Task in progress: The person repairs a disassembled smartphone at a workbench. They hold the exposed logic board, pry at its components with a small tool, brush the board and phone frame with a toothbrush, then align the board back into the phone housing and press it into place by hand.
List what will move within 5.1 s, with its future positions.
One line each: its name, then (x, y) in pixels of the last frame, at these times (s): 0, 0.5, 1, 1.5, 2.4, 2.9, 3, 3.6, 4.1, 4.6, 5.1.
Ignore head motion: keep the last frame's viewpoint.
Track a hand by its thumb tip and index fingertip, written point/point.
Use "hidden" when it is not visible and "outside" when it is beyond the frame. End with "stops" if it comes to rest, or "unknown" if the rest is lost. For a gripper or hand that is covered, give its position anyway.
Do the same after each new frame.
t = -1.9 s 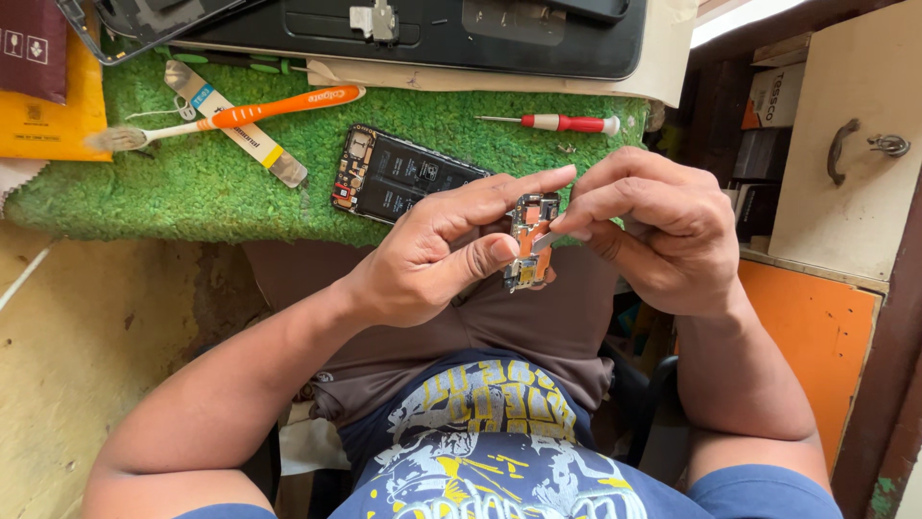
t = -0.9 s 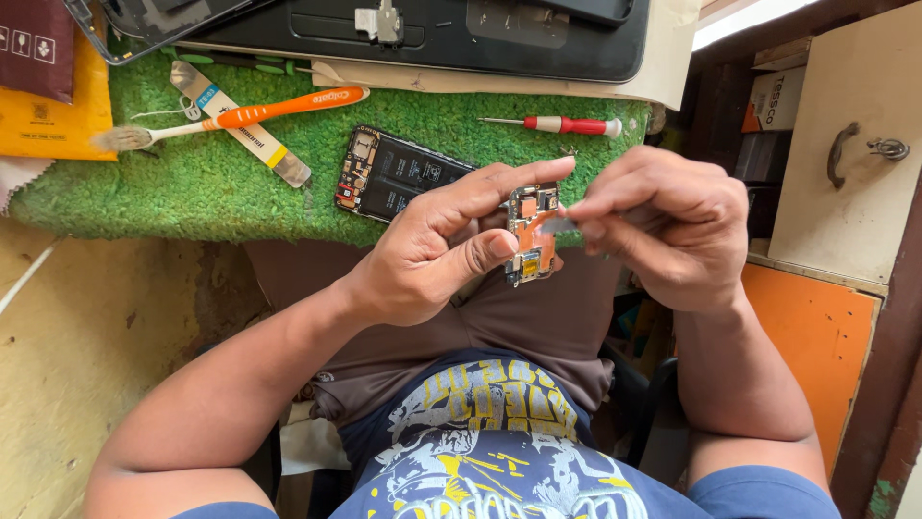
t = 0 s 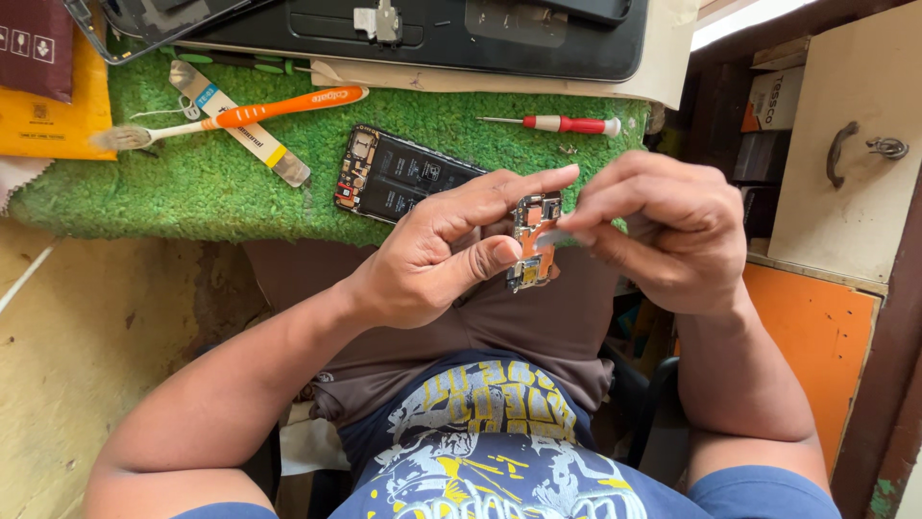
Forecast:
phone logic board with copper foil: (534, 241) (533, 239) (532, 238) (533, 236) (534, 235) (535, 235) (535, 236) (535, 233) (534, 232) (518, 202) (518, 202)
small flat metal pry tool: (556, 236) (554, 243) (556, 240) (556, 230) (563, 232) (569, 232) (569, 226) (571, 227) (567, 237) (639, 143) (637, 169)
left hand: (518, 250)/(558, 180) (515, 249)/(555, 179) (513, 248)/(554, 177) (514, 247)/(555, 174) (515, 244)/(555, 174) (515, 246)/(554, 175) (517, 245)/(557, 175) (514, 242)/(554, 172) (512, 240)/(556, 173) (500, 215)/(526, 134) (492, 215)/(527, 136)
right hand: (579, 227)/(581, 218) (581, 228)/(581, 220) (581, 229)/(581, 220) (585, 217)/(586, 210) (584, 221)/(589, 211) (598, 217)/(593, 209) (597, 223)/(595, 215) (597, 222)/(595, 214) (596, 224)/(596, 218) (648, 145)/(650, 141) (650, 178)/(650, 171)

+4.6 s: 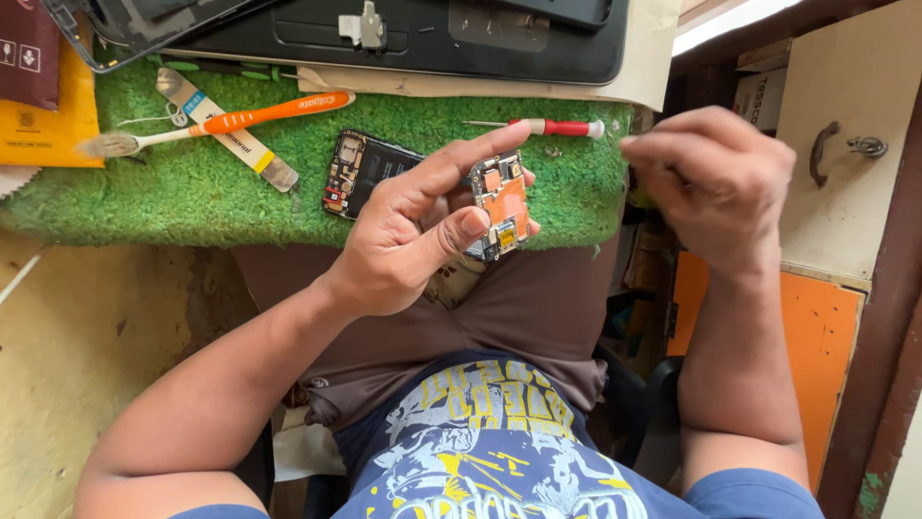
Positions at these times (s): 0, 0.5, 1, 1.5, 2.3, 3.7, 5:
phone logic board with copper foil: (501, 206) (501, 206) (511, 221) (516, 225) (518, 232) stops
small flat metal pry tool: (622, 147) (621, 172) (552, 226) (552, 216) (575, 223) hidden (557, 215)
left hand: (483, 219)/(509, 139) (475, 219)/(510, 141) (490, 249)/(515, 159) (496, 249)/(522, 168) (503, 265)/(516, 178) stops
right hand: (631, 148)/(633, 145) (634, 181)/(633, 174) (565, 235)/(573, 216) (562, 224)/(563, 209) (554, 231)/(533, 223) (558, 250)/(558, 237) (567, 216)/(572, 202)

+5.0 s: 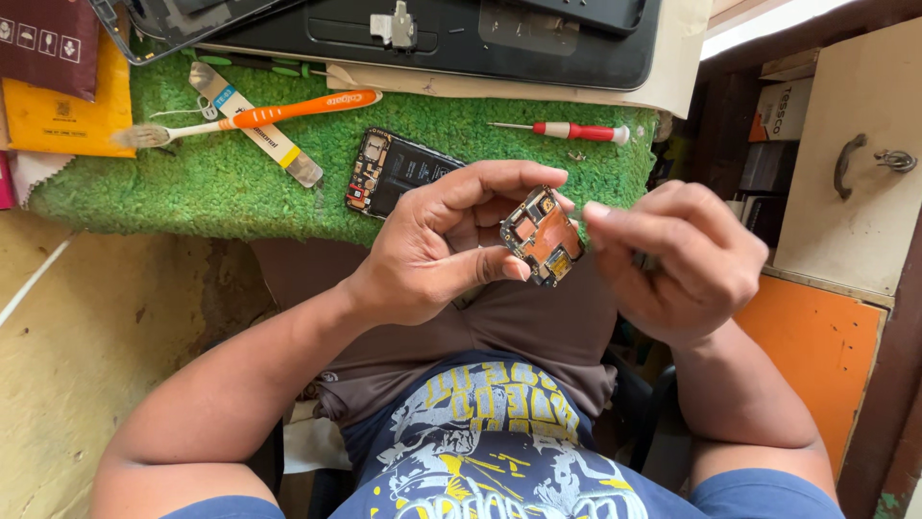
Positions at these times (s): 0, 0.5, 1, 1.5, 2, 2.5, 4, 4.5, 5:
phone logic board with copper foil: (543, 236) (522, 229) (506, 208) (496, 201) (497, 206) (498, 207) (454, 123) (440, 126) (441, 116)
small flat metal pry tool: (581, 221) (593, 185) (621, 176) (569, 225) (553, 227) (550, 233) (568, 150) (529, 205) (528, 213)
left hand: (521, 269)/(545, 182) (508, 257)/(549, 178) (483, 230)/(530, 153) (464, 222)/(516, 145) (469, 239)/(507, 152) (471, 240)/(505, 151) (464, 158)/(437, 86) (441, 162)/(417, 95) (460, 249)/(463, 171)
right hand: (590, 222)/(596, 209) (611, 192)/(617, 179) (635, 186)/(649, 171) (585, 230)/(595, 212) (564, 231)/(577, 210) (567, 235)/(572, 219) (586, 175)/(584, 158) (553, 213)/(544, 193) (548, 224)/(541, 209)

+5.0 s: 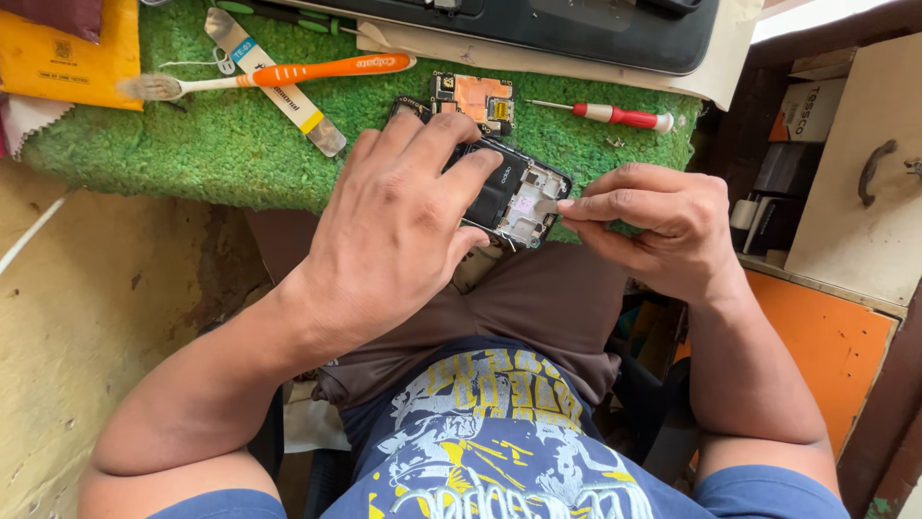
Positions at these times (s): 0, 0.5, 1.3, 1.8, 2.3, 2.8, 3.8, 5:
left hand: (481, 240)/(493, 157) (472, 226)/(492, 150) (477, 223)/(493, 150) stops

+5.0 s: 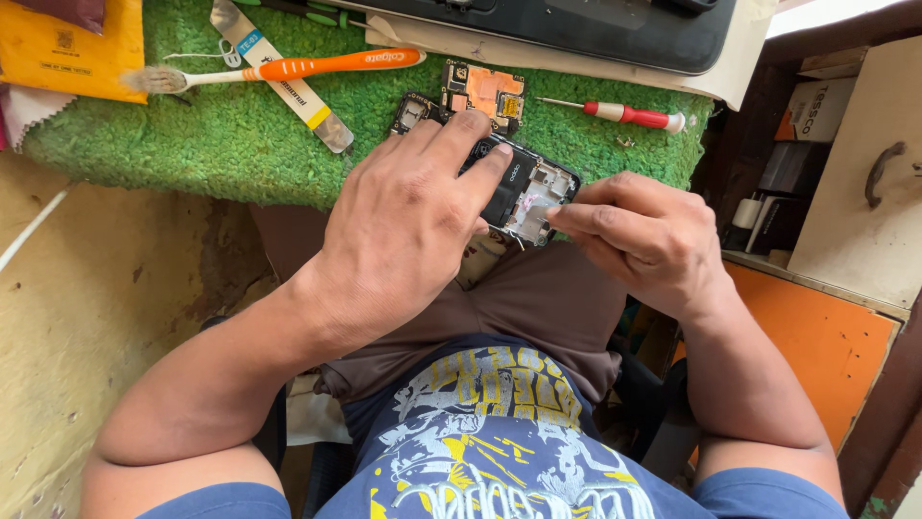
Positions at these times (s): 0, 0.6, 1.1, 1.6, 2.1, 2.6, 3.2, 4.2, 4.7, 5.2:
small flat metal pry tool: (542, 213) (537, 218) (528, 220) (534, 210) (544, 209) (672, 164) (700, 135) (697, 129) stops
right hand: (574, 226)/(557, 211) (554, 232)/(551, 219) (529, 239)/(541, 239) (531, 228)/(545, 235) (540, 220)/(551, 223) (674, 177)/(673, 178) (721, 142)/(721, 139) (716, 123)/(721, 132) (717, 118)/(718, 125) (721, 115)/(723, 123)

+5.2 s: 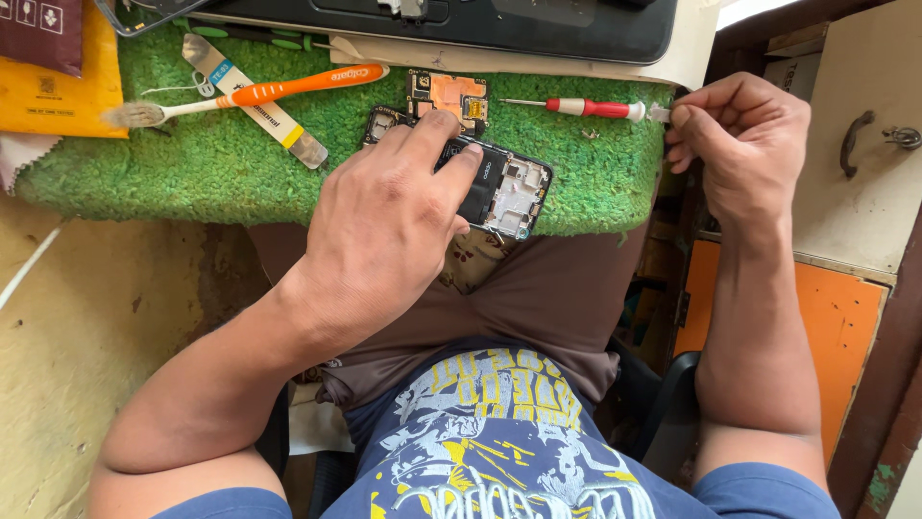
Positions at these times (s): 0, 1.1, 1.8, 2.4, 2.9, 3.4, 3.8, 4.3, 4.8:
small flat metal pry tool: (663, 114) (601, 190) (535, 208) (540, 192) (536, 192) (526, 174) (520, 167) (545, 169) (679, 113)
right hand: (685, 103)/(687, 110) (623, 190)/(620, 189) (576, 220)/(544, 208) (570, 202)/(552, 190) (567, 205)/(548, 192) (559, 199)/(531, 178) (553, 186)/(531, 168) (572, 172)/(561, 160) (711, 116)/(708, 109)

